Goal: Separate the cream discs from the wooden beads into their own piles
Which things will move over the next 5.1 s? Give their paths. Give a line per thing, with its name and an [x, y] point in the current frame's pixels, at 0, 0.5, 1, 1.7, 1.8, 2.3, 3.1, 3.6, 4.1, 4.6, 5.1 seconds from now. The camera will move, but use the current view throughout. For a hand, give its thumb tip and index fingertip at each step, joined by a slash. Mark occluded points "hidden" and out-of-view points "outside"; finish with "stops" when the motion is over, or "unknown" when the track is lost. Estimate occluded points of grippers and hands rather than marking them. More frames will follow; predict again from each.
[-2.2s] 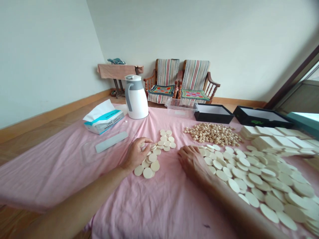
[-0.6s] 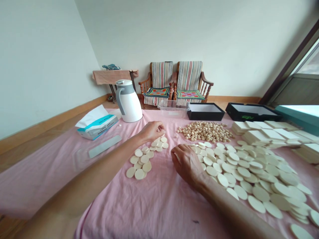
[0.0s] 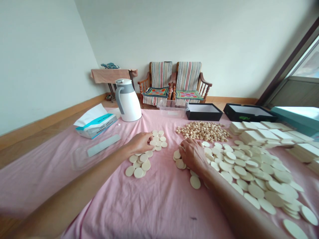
cream disc: [152, 143] [169, 158] stops
cream disc: hidden hidden [154, 146] [174, 169] stops
cream disc: hidden hidden hidden [158, 143] [158, 143] [171, 167] hidden hidden hidden hidden hidden
cream disc: hidden hidden hidden hidden hidden hidden [163, 145] [176, 155] stops
cream disc: hidden hidden hidden hidden hidden hidden hidden [154, 143] [170, 147] stops
cream disc: hidden hidden hidden hidden hidden hidden hidden hidden [163, 144] [164, 144] [170, 141]
left hand: [152, 146]/[152, 143] [155, 149]/[152, 144] [154, 149]/[154, 145] [159, 145]/[161, 146] [159, 144]/[161, 146] [162, 143]/[163, 143] [167, 150]/[168, 145] [156, 144]/[156, 145] [162, 141]/[163, 136] [162, 149]/[168, 148] [166, 141]/[170, 138]

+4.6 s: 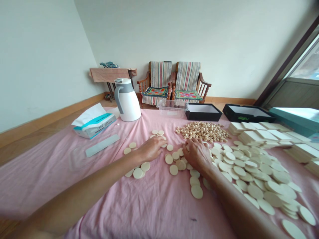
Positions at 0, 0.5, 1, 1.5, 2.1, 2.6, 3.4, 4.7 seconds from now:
cream disc: [163, 145] [169, 141] [174, 144] stops
cream disc: hidden hidden [163, 140] [175, 147] [175, 147] [175, 147] [175, 147] hidden
cream disc: hidden hidden hidden [158, 133] [165, 137] [170, 150] stops
cream disc: hidden hidden hidden hidden hidden [155, 132] [166, 134] [165, 144]
left hand: [162, 150]/[168, 148] [166, 142]/[170, 138] [162, 141]/[164, 143] [160, 133]/[161, 132] [168, 140]/[169, 136] [154, 134]/[159, 132] [166, 136]/[168, 134] [155, 135]/[159, 135]

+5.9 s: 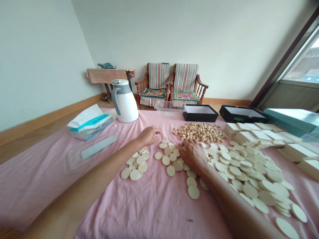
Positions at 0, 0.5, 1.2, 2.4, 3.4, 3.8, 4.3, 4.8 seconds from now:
cream disc: hidden [154, 140] [163, 151] [163, 151] hidden hidden hidden hidden
cream disc: hidden hidden hidden [142, 159] [161, 155] stops
left hand: [158, 137]/[162, 135] [155, 142]/[157, 141] [140, 152]/[144, 151] [139, 165]/[144, 158] [136, 139]/[139, 138] [126, 142]/[129, 141] stops
right hand: [180, 146]/[182, 146] [180, 146]/[183, 147] [180, 147]/[182, 146] [180, 147]/[182, 147] [180, 146]/[182, 148] [167, 151]/[166, 147] [146, 160]/[142, 161] [176, 148]/[175, 147]

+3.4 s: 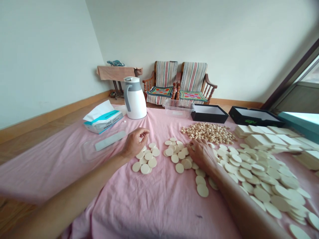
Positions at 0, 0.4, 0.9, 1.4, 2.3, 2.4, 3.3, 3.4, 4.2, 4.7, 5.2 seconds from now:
left hand: [147, 135]/[150, 134] [137, 137]/[139, 136] [136, 139]/[139, 139] [137, 139]/[140, 139] [150, 148]/[155, 146] [154, 154]/[159, 149] [146, 148]/[151, 150] [146, 148]/[151, 150] [141, 142]/[147, 142] [135, 140]/[142, 140] [137, 140]/[143, 142]
right hand: [189, 145]/[191, 147] [177, 148]/[176, 144] [156, 156]/[152, 156] [186, 146]/[184, 145] [164, 155]/[160, 153] [175, 149]/[173, 146] [156, 162]/[153, 160] [164, 157]/[162, 156] [158, 157]/[147, 151] [180, 145]/[179, 145] [141, 178]/[139, 173]

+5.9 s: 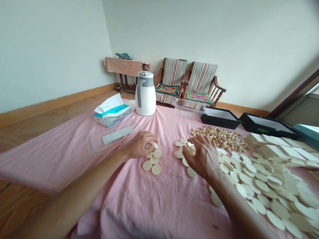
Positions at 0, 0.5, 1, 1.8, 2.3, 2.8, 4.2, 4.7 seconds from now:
cream disc: [155, 145] [156, 144] [156, 146] [168, 151] hidden hidden hidden hidden
cream disc: hidden hidden hidden hidden [157, 154] [165, 151] [180, 156] [180, 156]
left hand: [154, 146]/[159, 144] [156, 144]/[159, 146] [159, 147]/[159, 147] [167, 149]/[168, 150] [157, 157]/[160, 154] [164, 155]/[171, 152] [147, 148]/[150, 145] [144, 150]/[150, 147]
right hand: [185, 147]/[187, 143] [179, 151]/[178, 149] [178, 151]/[177, 151] [172, 154]/[170, 153] [196, 139]/[195, 140] [197, 139]/[197, 139] [192, 144]/[191, 145] [192, 143]/[192, 145]

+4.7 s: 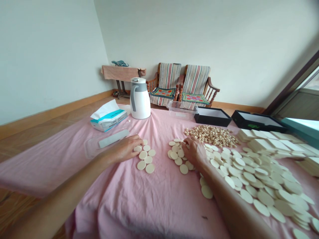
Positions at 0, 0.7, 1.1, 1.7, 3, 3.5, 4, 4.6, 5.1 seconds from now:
cream disc: [138, 149] [168, 150] [174, 155] hidden hidden hidden hidden hidden hidden
cream disc: [145, 142] [145, 142] [145, 142] [179, 152] stops
cream disc: [147, 148] [147, 148] [147, 148] [147, 148] [159, 145] [171, 153] stops
cream disc: [152, 153] [152, 153] [152, 153] [152, 153] [152, 153] [152, 153] [166, 151] [166, 151] hidden
cream disc: hidden hidden hidden hidden hidden hidden hidden [144, 155] [163, 155]
left hand: [138, 151]/[144, 148] [169, 152]/[174, 151] [146, 144]/[147, 142] [143, 144]/[148, 142] [154, 147]/[160, 145] [152, 155]/[153, 153] [157, 146]/[161, 143] [140, 156]/[147, 156] [154, 145]/[161, 141]

